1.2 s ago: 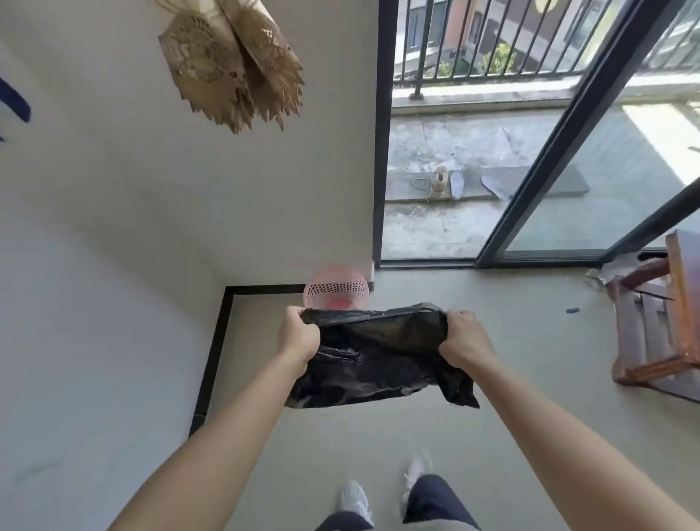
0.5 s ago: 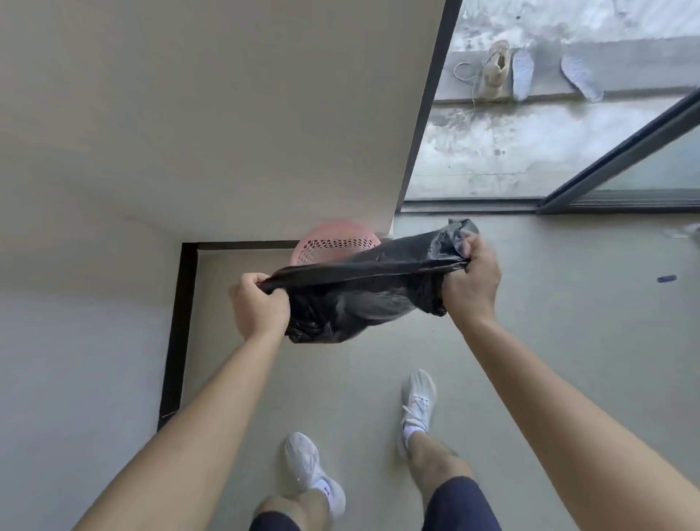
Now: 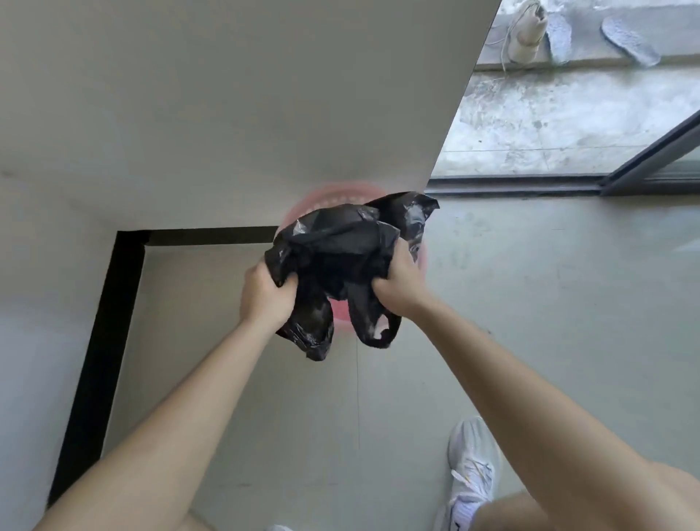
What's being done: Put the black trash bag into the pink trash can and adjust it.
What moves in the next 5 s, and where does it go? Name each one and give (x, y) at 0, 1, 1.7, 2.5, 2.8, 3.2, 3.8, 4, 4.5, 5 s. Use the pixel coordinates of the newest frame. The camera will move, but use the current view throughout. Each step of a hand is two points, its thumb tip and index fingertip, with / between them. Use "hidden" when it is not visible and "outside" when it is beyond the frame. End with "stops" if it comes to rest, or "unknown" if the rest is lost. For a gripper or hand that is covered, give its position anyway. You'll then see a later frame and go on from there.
black trash bag: (341, 261) (354, 321) (361, 311) (370, 311) (374, 289) (368, 286) (364, 290) (359, 287) (347, 282) (340, 278)
pink perforated trash can: (350, 261) (350, 261) (375, 342) (377, 338) (377, 304) (374, 301) (372, 296) (367, 292) (356, 282) (348, 275)
left hand: (291, 273)/(289, 263) (315, 272)/(308, 275) (318, 243)/(297, 239) (322, 274)/(317, 272) (316, 259)/(305, 255) (301, 312)/(280, 296) (290, 342)/(273, 331) (309, 334)/(307, 344) (287, 334)/(298, 331) (274, 325)/(270, 323)
right hand: (381, 279)/(381, 246) (379, 306)/(405, 301) (430, 264)/(417, 256) (412, 293)/(440, 307) (451, 287)/(448, 297) (444, 322)/(441, 321) (437, 312)/(444, 329) (426, 329)/(438, 326) (422, 324)/(418, 328) (408, 326)/(411, 319)

